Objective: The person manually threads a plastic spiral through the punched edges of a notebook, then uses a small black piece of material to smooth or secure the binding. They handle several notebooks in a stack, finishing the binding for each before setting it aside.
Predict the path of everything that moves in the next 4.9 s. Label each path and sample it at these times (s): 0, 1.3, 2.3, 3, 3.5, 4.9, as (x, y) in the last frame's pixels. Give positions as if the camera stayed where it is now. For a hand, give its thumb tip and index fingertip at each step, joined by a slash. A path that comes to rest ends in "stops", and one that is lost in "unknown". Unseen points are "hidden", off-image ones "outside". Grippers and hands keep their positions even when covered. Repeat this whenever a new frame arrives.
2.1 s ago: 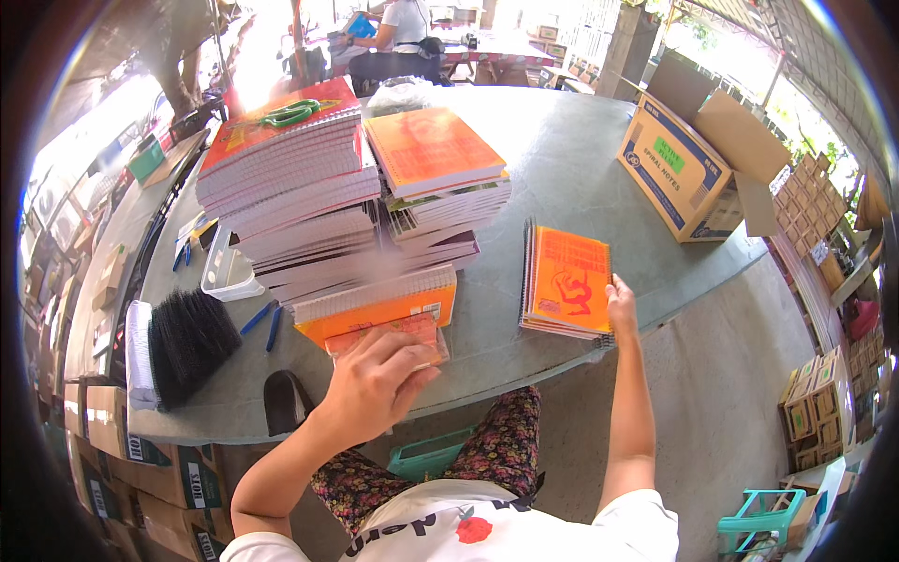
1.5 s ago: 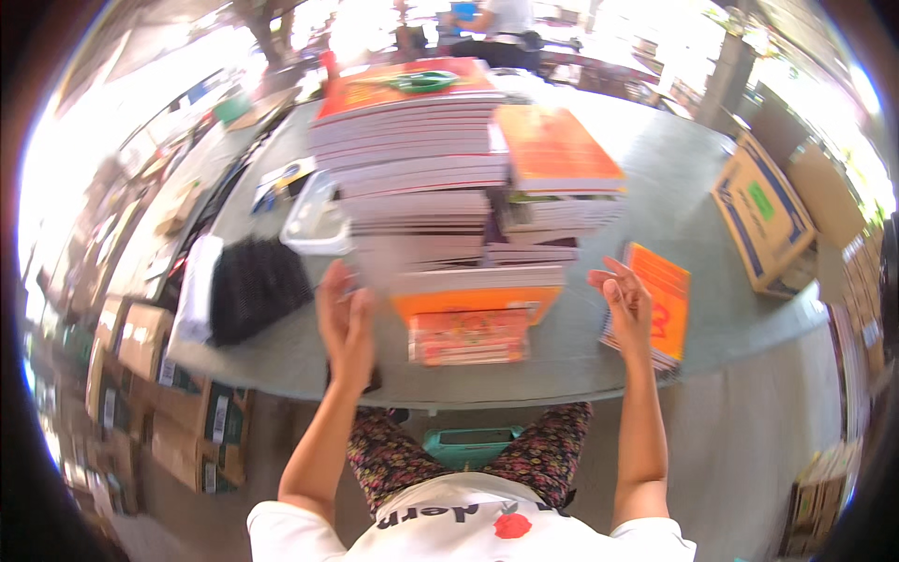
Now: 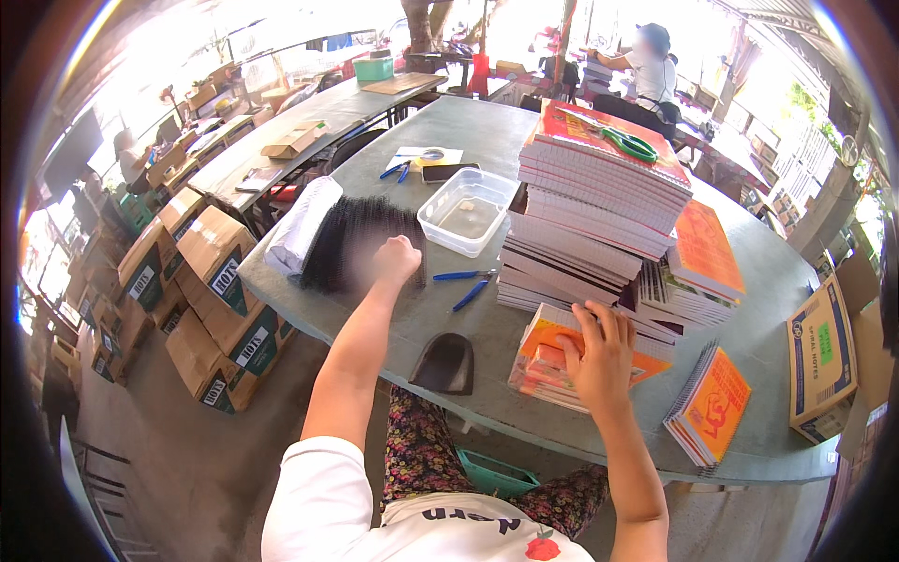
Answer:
small black piece of material: (444, 364) (444, 364) (444, 364) (444, 364) (444, 364) (541, 347)
black plastic spiral: hidden (442, 242) (516, 310) (497, 317) (517, 316) (544, 322)
left hand: (415, 255)/(402, 254) (411, 259)/(404, 262) (526, 323)/(529, 312) (518, 325)/(518, 323) (510, 317)/(513, 303) (519, 332)/(537, 312)
right hand: (559, 344)/(575, 309) (564, 329)/(561, 316) (553, 325)/(553, 311) (533, 336)/(541, 328) (546, 322)/(554, 313) (594, 349)/(595, 340)

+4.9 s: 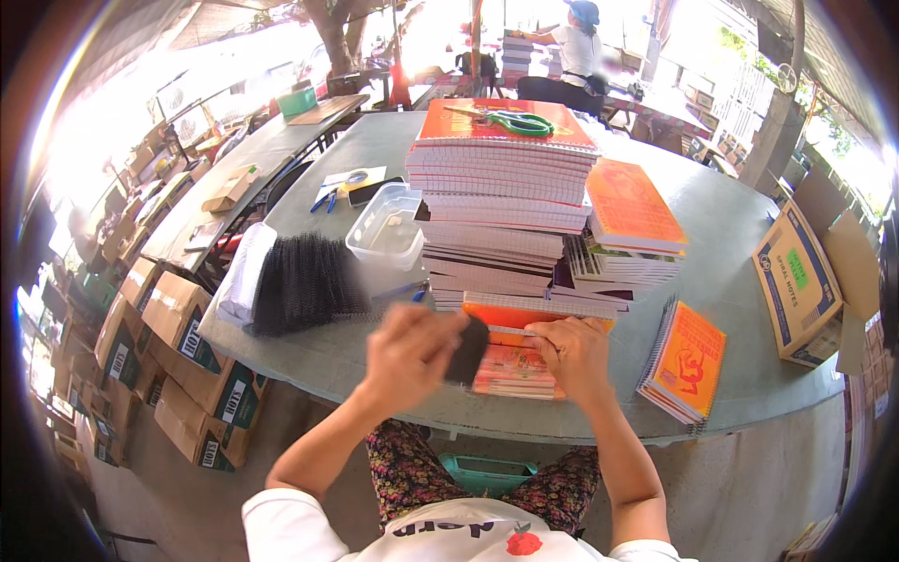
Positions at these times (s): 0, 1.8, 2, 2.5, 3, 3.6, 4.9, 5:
small black piece of material: (465, 350) (536, 320) (542, 341) (526, 394) (414, 390) (399, 375) stops
orange notebook: (531, 334) (536, 341) (525, 342) (503, 354) (501, 341) (517, 336) (504, 343) (510, 357)
black plastic spiral: (471, 323) (520, 326) (516, 328) (498, 348) (503, 331) (525, 325) (505, 327) (507, 348)
left hand: (446, 338)/(456, 316) (522, 326)/(530, 305) (534, 338)/(546, 317) (524, 372)/(533, 346) (420, 354)/(421, 343) (542, 347)/(537, 332) (576, 356)/(579, 346) (586, 367)/(585, 351)
right hand: (533, 337)/(531, 328) (566, 334)/(562, 328) (576, 329)/(560, 328) (587, 333)/(550, 328) (556, 335)/(552, 327) (571, 344)/(569, 325) (566, 353)/(566, 340) (563, 357)/(561, 344)

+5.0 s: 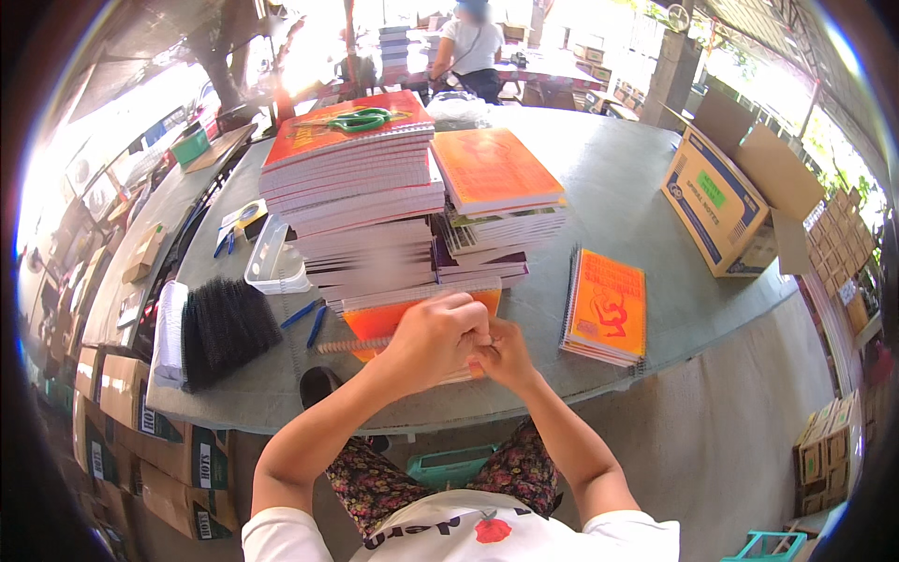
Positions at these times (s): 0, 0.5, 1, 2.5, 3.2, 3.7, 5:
small black piece of material: (319, 386) (319, 386) (319, 386) (319, 386) (319, 386) (319, 386) (344, 371)
orange notebook: (405, 350) (633, 249) (606, 299) stops
orange notebook: (407, 309) (407, 309) (407, 309) (409, 335) (410, 326) (406, 325) (395, 326)
black plastic spiral: (400, 341) (632, 303) (573, 295) stops
black plastic spiral: hidden hidden hidden (288, 325) (338, 324) (340, 315) (345, 329)
left hand: (479, 340)/(473, 325) (409, 312)/(398, 299) (383, 327)/(370, 312) (279, 347)/(275, 331) (340, 331)/(337, 326) (337, 331)/(329, 316) (338, 352)/(337, 334)
right hand: (462, 335)/(457, 324) (614, 290)/(620, 265) (551, 325)/(568, 303) (381, 346)/(372, 338) (358, 327)/(359, 312) (362, 321)/(368, 304) (421, 316)/(419, 303)

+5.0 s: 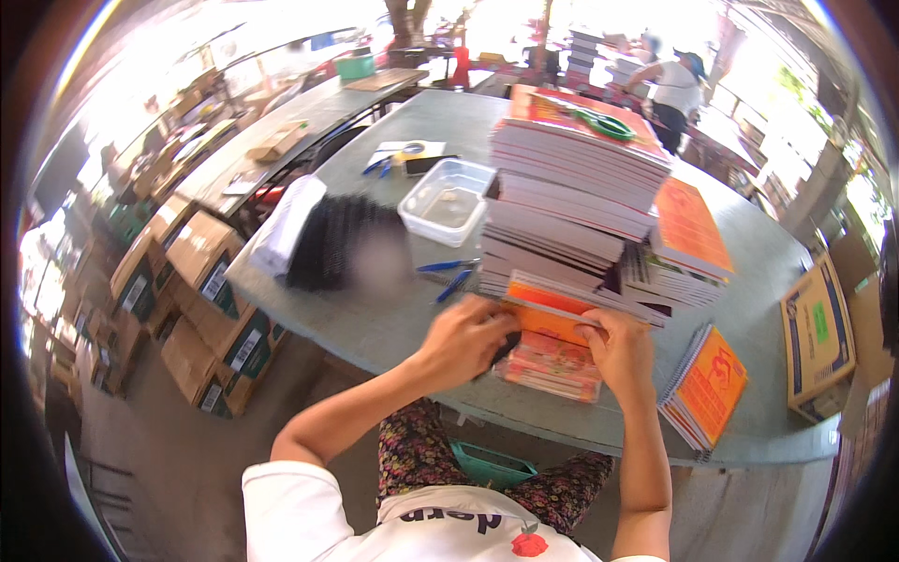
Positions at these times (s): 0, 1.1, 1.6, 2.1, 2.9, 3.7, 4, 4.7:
small black piece of material: (501, 344) (520, 305) (522, 310) (551, 316) (592, 361) (464, 323) (428, 353) (428, 353)
orange notebook: (559, 325) (584, 340) (582, 339) (587, 342) (567, 331) (564, 327) (571, 335) (564, 329)
black plastic spiral: (513, 305) (577, 321) (587, 329) (598, 329) (583, 308) (566, 313) (576, 325) (571, 316)
left hand: (498, 324)/(509, 308) (538, 324)/(551, 307) (534, 309)/(547, 293) (563, 316)/(578, 299) (605, 323)/(623, 310) (500, 331)/(511, 317) (581, 343)/(597, 323) (615, 354)/(622, 343)
right hand: (583, 327)/(586, 314) (582, 348)/(575, 325) (607, 352)/(611, 338) (605, 345)/(600, 335) (636, 334)/(610, 334) (613, 345)/(613, 334) (612, 359)/(613, 347) (614, 359)/(617, 344)

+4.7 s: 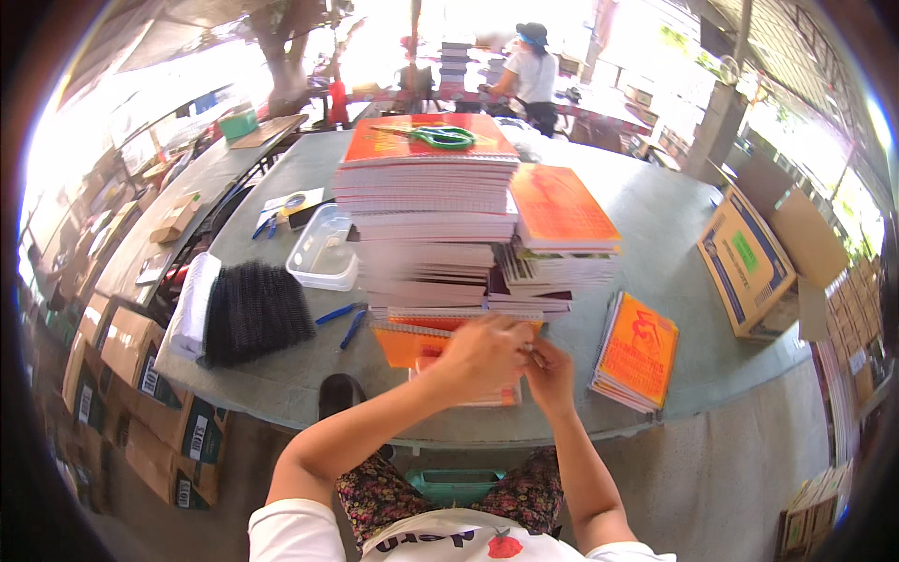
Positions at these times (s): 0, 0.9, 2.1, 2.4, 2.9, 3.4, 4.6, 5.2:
orange notebook: (447, 346) (666, 307) (636, 340) stops
orange notebook: (457, 325) (457, 325) (437, 339) (441, 345) (433, 342) (423, 365) (441, 355) (446, 352)
black plastic spiral: (447, 332) (701, 337) (604, 334) stops
black plastic spiral: hidden hidden hidden hidden (234, 311) (206, 270) (373, 327) (374, 328)
left hand: (507, 352)/(510, 340) (644, 440)/(663, 411) (371, 354)/(365, 319) (308, 319)/(308, 311) (237, 312)/(232, 318) (199, 284)/(194, 291) (379, 338)/(376, 324) (369, 348)/(364, 336)
right hand: (514, 354)/(512, 340) (690, 330)/(692, 311) (523, 296)/(520, 292) (528, 300)/(527, 301) (530, 287)/(532, 285) (420, 326)/(418, 309) (398, 336)/(398, 324) (391, 336)/(398, 319)

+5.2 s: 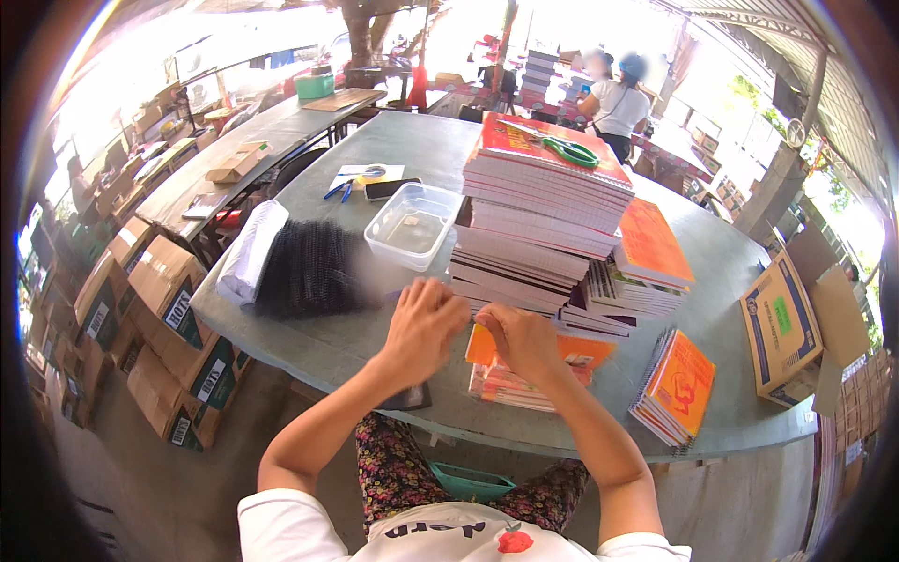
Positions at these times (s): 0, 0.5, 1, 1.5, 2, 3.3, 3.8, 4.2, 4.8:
small black piece of material: (409, 395) (453, 411) (476, 359) (495, 359) (501, 354) (558, 357) (579, 350) (595, 340) (416, 391)
orange notebook: (545, 351) (545, 352) (531, 348) (535, 349) (531, 344) (560, 346) (534, 347) (523, 341) (525, 340)
black plastic spiral: (464, 315) (465, 318) (486, 322) (500, 325) (504, 315) (560, 338) (545, 336) (533, 322) (530, 322)
left hand: (455, 333)/(455, 320) (433, 396)/(445, 365) (457, 332)/(470, 314) (475, 339)/(492, 316) (476, 330)/(494, 309) (531, 329)/(535, 314) (544, 332)/(551, 317) (579, 350)/(589, 337) (418, 353)/(423, 338)
right hand: (477, 326)/(487, 312) (491, 326)/(496, 305) (543, 347)/(539, 336) (544, 354)/(537, 341) (538, 343)/(535, 329) (577, 357)/(572, 345) (582, 351)/(572, 345) (600, 346)/(571, 348) (575, 349)/(574, 333)

